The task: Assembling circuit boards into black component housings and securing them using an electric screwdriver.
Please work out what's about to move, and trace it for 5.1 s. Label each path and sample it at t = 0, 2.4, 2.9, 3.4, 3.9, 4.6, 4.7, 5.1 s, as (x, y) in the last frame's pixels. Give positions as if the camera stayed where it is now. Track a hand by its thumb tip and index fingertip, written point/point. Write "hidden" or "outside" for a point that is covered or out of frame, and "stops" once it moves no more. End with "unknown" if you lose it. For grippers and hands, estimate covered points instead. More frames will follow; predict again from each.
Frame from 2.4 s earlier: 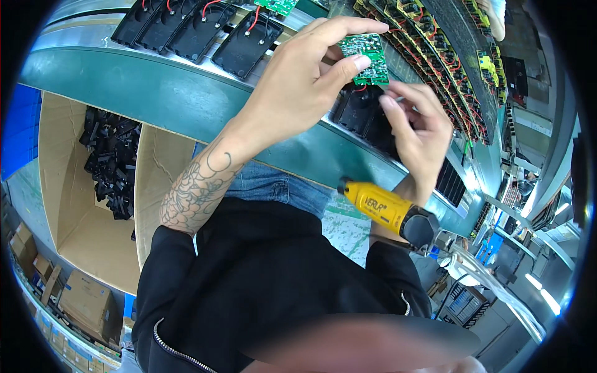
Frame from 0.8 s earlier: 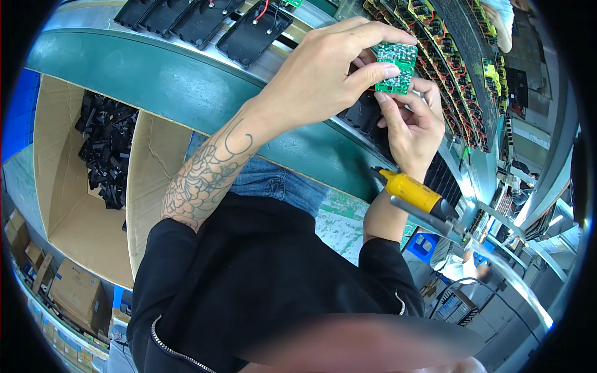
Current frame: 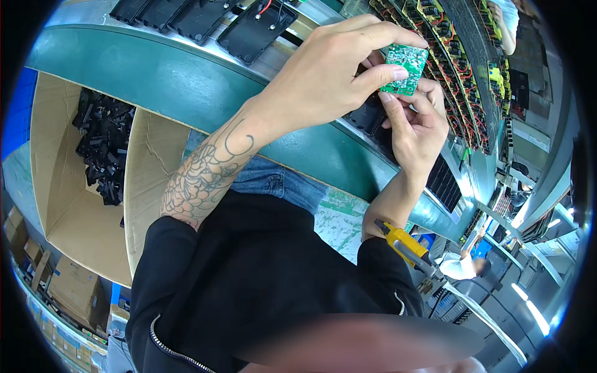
yellow electric screwdriver: (407, 244) (432, 124) (441, 166) (412, 231) stops
green circuit board with wires: (404, 70) hidden (399, 61) (421, 58) outside stops
right hand: (383, 95)/(387, 94) (436, 94)/(460, 98) (461, 156)/(483, 153) (399, 268)/(416, 207) (406, 204)/(369, 170) (361, 163)/(357, 157) (367, 183)/(366, 178) (491, 122)/(498, 112)

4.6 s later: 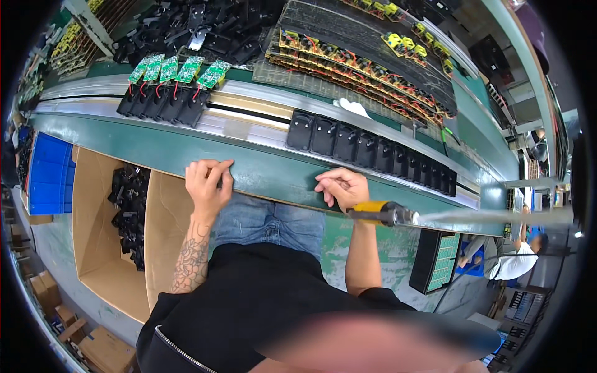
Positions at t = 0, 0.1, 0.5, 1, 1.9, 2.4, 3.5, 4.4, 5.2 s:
yellow electric screwdriver: (380, 213) (380, 213) (380, 213) (380, 213) (380, 213) (380, 213) (380, 213) (344, 139) (338, 121)
green circuit board with wires: hidden hidden hidden (421, 48) (331, 78) (318, 96) (311, 103) (290, 94) (286, 94)
left hand: (225, 173)/(233, 160) (227, 169)/(232, 159) (232, 177)/(237, 166) (228, 179)/(236, 170) (325, 79)/(334, 62) (309, 94)/(321, 76) (299, 98)/(307, 82) (284, 93)/(285, 84) (283, 92)/(282, 86)
right hand: (323, 183)/(318, 180) (337, 199)/(334, 195) (413, 78)/(415, 66) (417, 49)/(418, 49) (339, 111)/(337, 110) (316, 125)/(317, 121) (317, 130)/(316, 124) (354, 126)/(362, 104) (344, 106)/(355, 90)

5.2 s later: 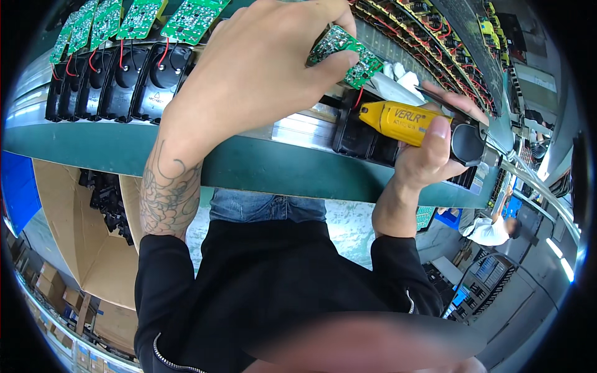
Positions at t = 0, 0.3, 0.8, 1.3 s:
yellow electric screwdriver: (418, 127) (418, 127) (422, 126) (384, 250)
green circuit board with wires: (347, 57) (347, 58) (347, 57) (382, 73)
left hand: (341, 51)/(341, 40) (341, 48)/(341, 38) (341, 49)/(340, 37) (392, 72)/(413, 44)
right hand: (438, 117)/(450, 89) (441, 118)/(451, 94) (445, 117)/(452, 93) (472, 191)/(435, 143)

